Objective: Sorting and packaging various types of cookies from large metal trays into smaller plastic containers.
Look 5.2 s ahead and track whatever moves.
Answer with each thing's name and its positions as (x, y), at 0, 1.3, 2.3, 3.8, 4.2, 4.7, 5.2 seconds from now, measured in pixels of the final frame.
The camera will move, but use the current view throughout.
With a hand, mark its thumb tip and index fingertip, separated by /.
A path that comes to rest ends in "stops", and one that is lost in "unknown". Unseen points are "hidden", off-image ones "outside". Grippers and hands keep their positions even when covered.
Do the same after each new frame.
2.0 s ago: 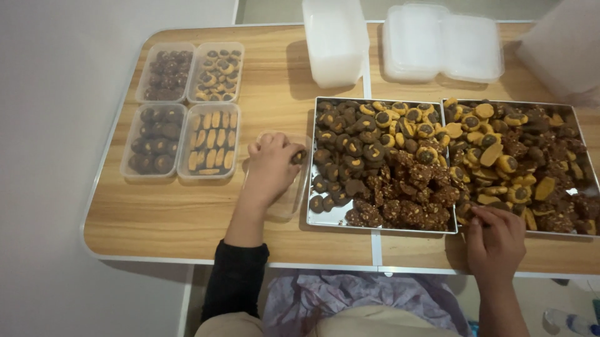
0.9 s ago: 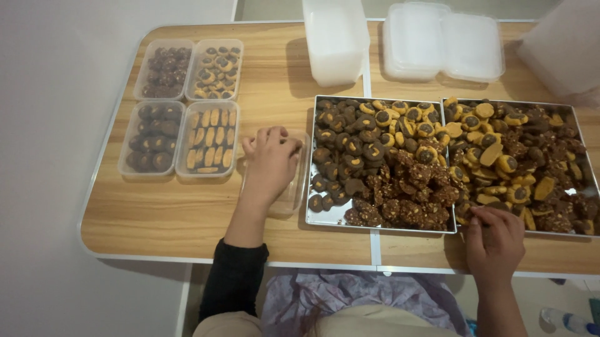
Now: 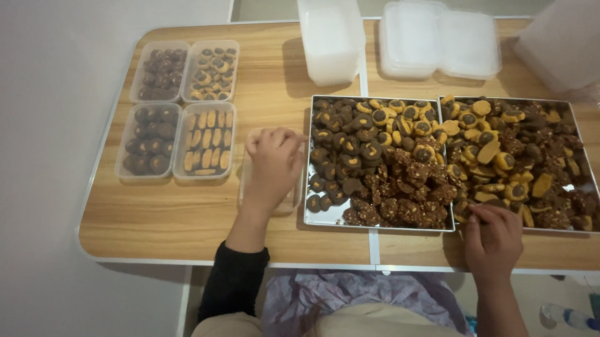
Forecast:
round chocolate cookie with nut: hidden hidden (327, 163) (271, 165) (270, 164) (265, 163) hidden
left hand: (300, 152)/(310, 143) (329, 181)/(332, 164) (328, 169)/(332, 159) (272, 165)/(259, 138) (274, 167)/(254, 135) (269, 165)/(255, 136) (267, 165)/(256, 134)
right hand: (476, 214)/(473, 210) (426, 219)/(441, 195) (396, 212)/(407, 186) (398, 214)/(409, 189) stops

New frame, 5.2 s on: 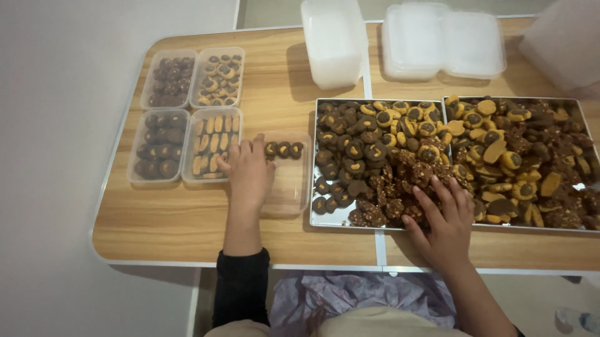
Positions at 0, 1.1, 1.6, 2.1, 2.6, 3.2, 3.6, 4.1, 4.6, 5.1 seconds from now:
round chocolate cookie with nut: hidden hidden (318, 142) (283, 167) (280, 168) stops
left hand: (272, 167)/(262, 137) (357, 159)/(352, 143) (327, 150)/(327, 141) (285, 159)/(290, 160) (278, 169)/(284, 160) (280, 170)/(283, 161) (280, 169)/(274, 144) (286, 169)/(267, 126) (286, 169)/(268, 128) (271, 168)/(265, 128)

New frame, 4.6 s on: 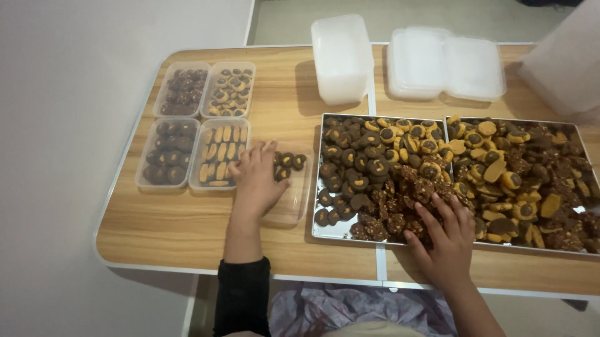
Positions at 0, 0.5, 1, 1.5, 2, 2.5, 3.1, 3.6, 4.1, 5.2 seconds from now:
round chocolate cookie with nut: hidden hidden hidden hidden hidden hidden (353, 187) (296, 175) (297, 184) (298, 179)
left hand: (291, 181)/(276, 141) (277, 180)/(273, 141) (269, 181)/(274, 143) (297, 176)/(276, 140) (294, 176)/(278, 139) (343, 180)/(337, 162) (356, 194)/(359, 179) (293, 182)/(303, 169) (283, 189)/(304, 174) (305, 189)/(299, 170)

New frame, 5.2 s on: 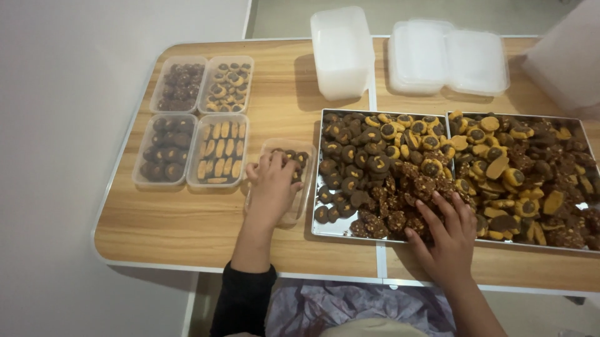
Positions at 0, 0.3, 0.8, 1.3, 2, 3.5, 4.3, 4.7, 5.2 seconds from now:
left hand: (304, 186)/(298, 167) (303, 184)/(299, 168) (304, 181)/(304, 162) (304, 179)/(304, 162) (306, 171)/(309, 162) (292, 167)/(309, 166) (269, 160)/(290, 136) (329, 168)/(332, 147) (354, 166)/(351, 148)
right hand: (409, 229)/(419, 204) (409, 229)/(420, 204) (409, 229)/(419, 204) (409, 229)/(419, 204) (409, 228)/(419, 203) (410, 229)/(419, 205) (411, 229)/(420, 205) (415, 232)/(427, 204) (422, 233)/(434, 208)

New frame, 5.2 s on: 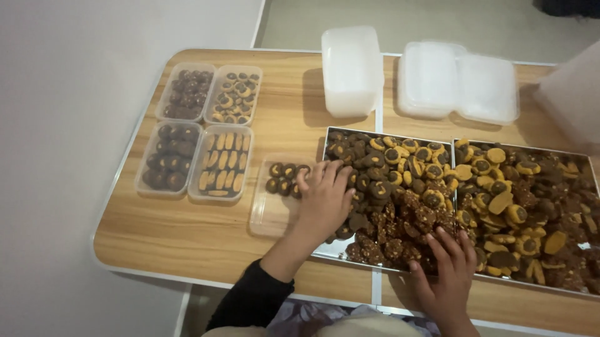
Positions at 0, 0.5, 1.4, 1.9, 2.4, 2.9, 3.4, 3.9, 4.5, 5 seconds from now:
round chocolate cookie with nut: hidden (346, 181) (270, 199) (272, 202) (269, 204) (273, 199) stops
left hand: (352, 189)/(351, 171) (347, 185)/(350, 174) (265, 204)/(273, 193) (268, 204)/(269, 200) (275, 211)/(263, 188) (278, 206)/(266, 185) (280, 199)/(263, 175) (280, 199)/(264, 174) (279, 200)/(264, 173) (324, 198)/(323, 178)

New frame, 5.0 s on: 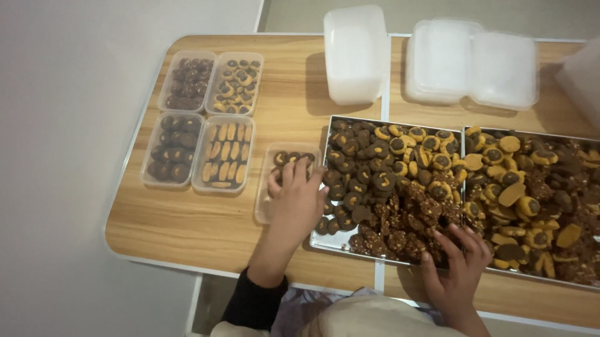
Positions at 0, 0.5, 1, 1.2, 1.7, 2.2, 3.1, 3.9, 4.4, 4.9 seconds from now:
round chocolate cookie with nut: hidden (333, 188) (334, 187) (334, 191) (283, 191) (281, 193) (290, 199) (284, 193) stops
left hand: (325, 190)/(324, 170) (334, 197)/(334, 183) (335, 195)/(332, 183) (337, 197)/(337, 191) (286, 194)/(285, 190) (283, 198)/(284, 200) (295, 204)/(295, 199) (290, 204)/(278, 185) (286, 204)/(278, 192) (288, 205)/(278, 187)

